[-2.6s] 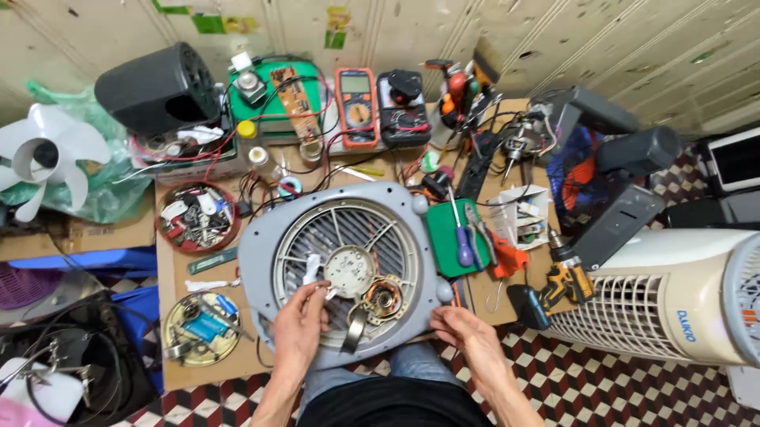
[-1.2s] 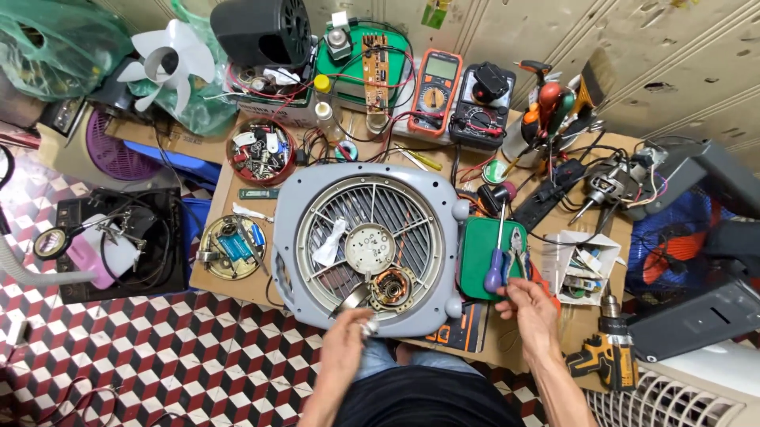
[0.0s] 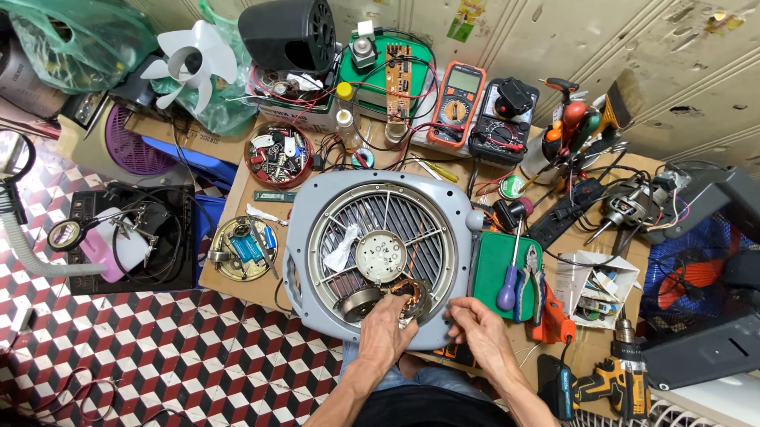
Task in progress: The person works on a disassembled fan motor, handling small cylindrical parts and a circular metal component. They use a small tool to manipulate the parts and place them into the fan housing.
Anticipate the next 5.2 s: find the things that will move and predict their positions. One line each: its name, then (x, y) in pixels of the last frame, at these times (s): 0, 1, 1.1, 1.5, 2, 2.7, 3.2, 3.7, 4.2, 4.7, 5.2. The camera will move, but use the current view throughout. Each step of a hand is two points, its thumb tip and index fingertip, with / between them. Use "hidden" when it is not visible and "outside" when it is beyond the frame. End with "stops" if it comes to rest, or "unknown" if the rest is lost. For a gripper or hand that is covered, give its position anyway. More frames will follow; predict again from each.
motor housing with copper stator windings: (408, 298) (401, 308) (402, 309) (403, 310) (405, 312) (407, 313) (395, 312) (401, 311) (408, 300) (409, 303) (395, 308)
round slotted metal motor end cover: (360, 304) (360, 304) (360, 304) (344, 298) (349, 310) (350, 301) (357, 299) (356, 296) (353, 295) (355, 296) (344, 297)
left hand: (411, 324)/(406, 297) (352, 323)/(345, 314) (328, 311)/(328, 310) (347, 292)/(336, 307) (334, 324)/(331, 316) (330, 313)/(337, 319) (337, 309)/(340, 308) (334, 306)/(332, 297) (334, 305)/(329, 297) (324, 311)/(329, 297) (368, 326)/(363, 300)
right hand: (456, 308)/(449, 304) (418, 283)/(399, 286) (418, 285)/(399, 288) (418, 287)/(400, 293) (419, 286)/(400, 293) (427, 289)/(408, 293) (404, 292)/(398, 287) (413, 291)/(403, 289) (425, 278)/(411, 280) (423, 280)/(408, 286) (408, 287)/(400, 286)

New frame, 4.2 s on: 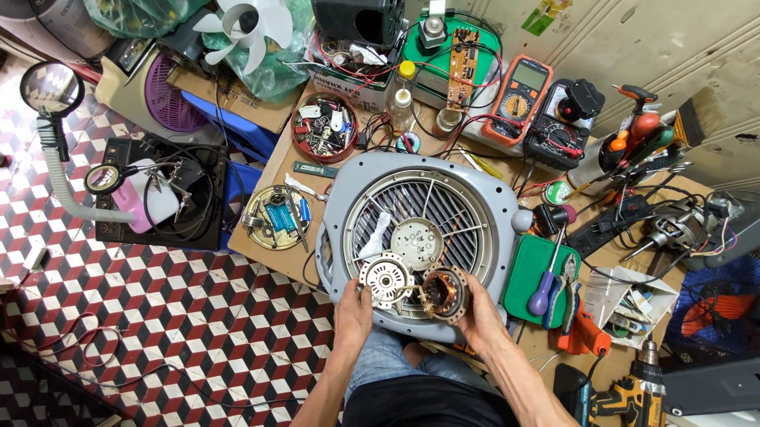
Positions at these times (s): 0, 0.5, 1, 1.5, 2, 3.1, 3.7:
motor housing with copper stator windings: (444, 293) (445, 296) (434, 299) (398, 287) (379, 279) (388, 279) (404, 269)
round slotted metal motor end cover: (386, 280) (389, 282) (386, 281) (375, 267) stops
left hand: (366, 288)/(359, 279) (356, 293)/(361, 279) (406, 313)/(400, 287) (405, 299)/(391, 280) (366, 283)/(374, 277) (368, 276)/(380, 275) (396, 263)/(406, 263)
right hand: (465, 273)/(448, 273) (463, 275)/(445, 278) (450, 280)/(438, 278) (430, 276)/(418, 272) (404, 296)/(401, 266) (382, 308)/(407, 256) (398, 293)/(435, 256)

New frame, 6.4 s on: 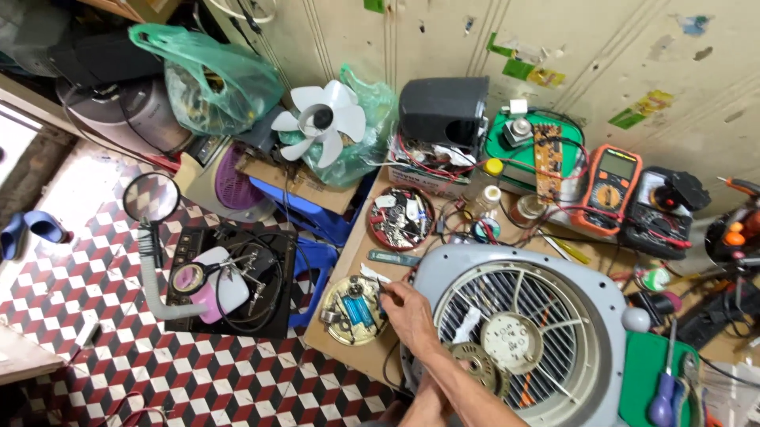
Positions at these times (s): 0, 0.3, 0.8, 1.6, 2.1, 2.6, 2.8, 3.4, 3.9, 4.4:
motor housing with copper stator windings: (471, 369) (471, 380) (484, 382) (488, 388) stops
thin metal hand tool: (381, 311) (463, 320) hidden hidden hidden hidden hidden hidden hidden hidden
left hand: (445, 379)/(450, 371) (457, 367)/(461, 357) (480, 379)/(482, 366) (483, 389)/(485, 369) (479, 383)/(482, 367) (481, 385)/(484, 369) (481, 386)/(483, 369) (475, 382)/(475, 367) (475, 380)/(475, 369) (480, 386)/(479, 372)
right hand: (385, 297)/(384, 290) (483, 317)/(477, 300) (521, 403)/(518, 376) (513, 413)/(519, 382) (523, 410)/(519, 388) (511, 414)/(518, 383) (510, 411)/(518, 382) (504, 402)/(511, 381) (498, 401)/(508, 383) (501, 405)/(506, 391)

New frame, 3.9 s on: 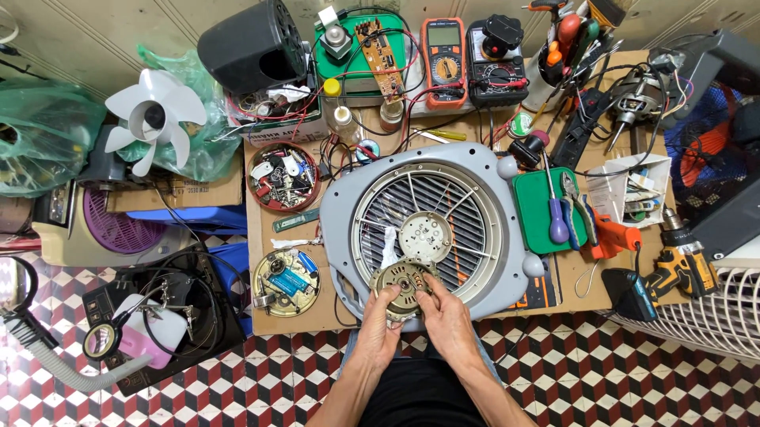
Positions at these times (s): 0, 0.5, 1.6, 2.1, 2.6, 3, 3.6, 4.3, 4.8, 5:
left hand: (394, 288)/(395, 278) (398, 290)/(398, 279) (387, 278)/(401, 273) (372, 263)/(392, 264) (373, 260)/(393, 267) (375, 259)/(395, 269) (375, 261)/(394, 267) (382, 260)/(398, 270) stops
right hand: (419, 294)/(426, 275) (421, 296)/(426, 282) (431, 299)/(432, 275) (409, 293)/(396, 265) (404, 285)/(389, 264) (398, 282)/(387, 266) (397, 281)/(391, 266) (398, 278)/(392, 271) (404, 276)/(407, 280) (406, 275)/(404, 276)

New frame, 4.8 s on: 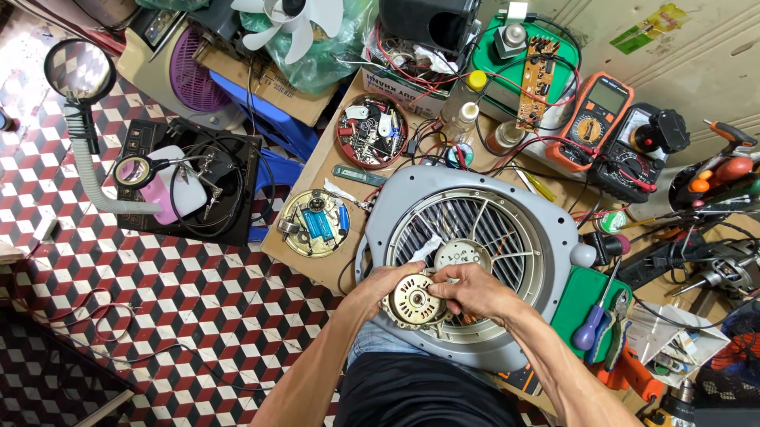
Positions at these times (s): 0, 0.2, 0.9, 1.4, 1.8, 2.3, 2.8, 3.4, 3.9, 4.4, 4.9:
motor housing with copper stator windings: (416, 300) (417, 299) (420, 297) (419, 299) (421, 300) (420, 308) (422, 310) (429, 309) (430, 309) (426, 310) (423, 298)
left hand: (422, 263)/(424, 282) (419, 263)/(423, 280) (392, 275)/(415, 280) (408, 279)/(421, 282) (424, 294)/(430, 298) (421, 308)/(423, 306) (424, 312)/(426, 310) (434, 312)/(435, 303) (433, 310)/(436, 311) (431, 310)/(433, 311) (421, 264)/(432, 285)
right hand: (431, 289)/(430, 294) (433, 289)/(428, 287) (435, 306)/(433, 301) (430, 307)/(436, 290) (445, 317)/(437, 307) (429, 331)/(441, 316) (432, 330)/(445, 319) (436, 330)/(450, 323) (438, 330)/(445, 318) (434, 329)/(439, 317) (440, 326)/(437, 318)

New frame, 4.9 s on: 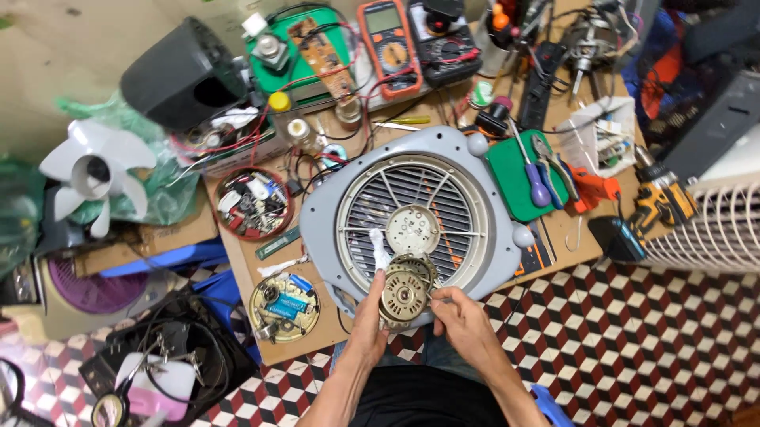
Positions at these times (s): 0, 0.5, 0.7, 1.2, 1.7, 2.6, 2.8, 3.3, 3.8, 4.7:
motor housing with copper stator windings: (403, 297) (393, 294) (390, 286) (389, 282) (389, 267) (405, 273) (406, 278) stops
thin metal hand tool: (437, 299) hidden hidden hidden (449, 329) hidden hidden hidden hidden hidden
left hand: (377, 275)/(402, 279) (377, 257)/(396, 267) (361, 256)/(386, 262) (346, 280)/(374, 268) (381, 278)/(368, 267) (382, 258)/(390, 249) (384, 258)/(394, 249) (385, 256)/(394, 252) (386, 259)/(394, 251) (390, 257)/(401, 250)
right hand: (434, 305)/(430, 298) (399, 277)/(395, 269) (404, 268)/(401, 276) (408, 265)/(412, 280) (413, 259)/(419, 274) (429, 246)/(421, 235) (417, 264)/(402, 242) (420, 271)/(403, 250) (416, 270)/(406, 247) (416, 264)/(409, 253)

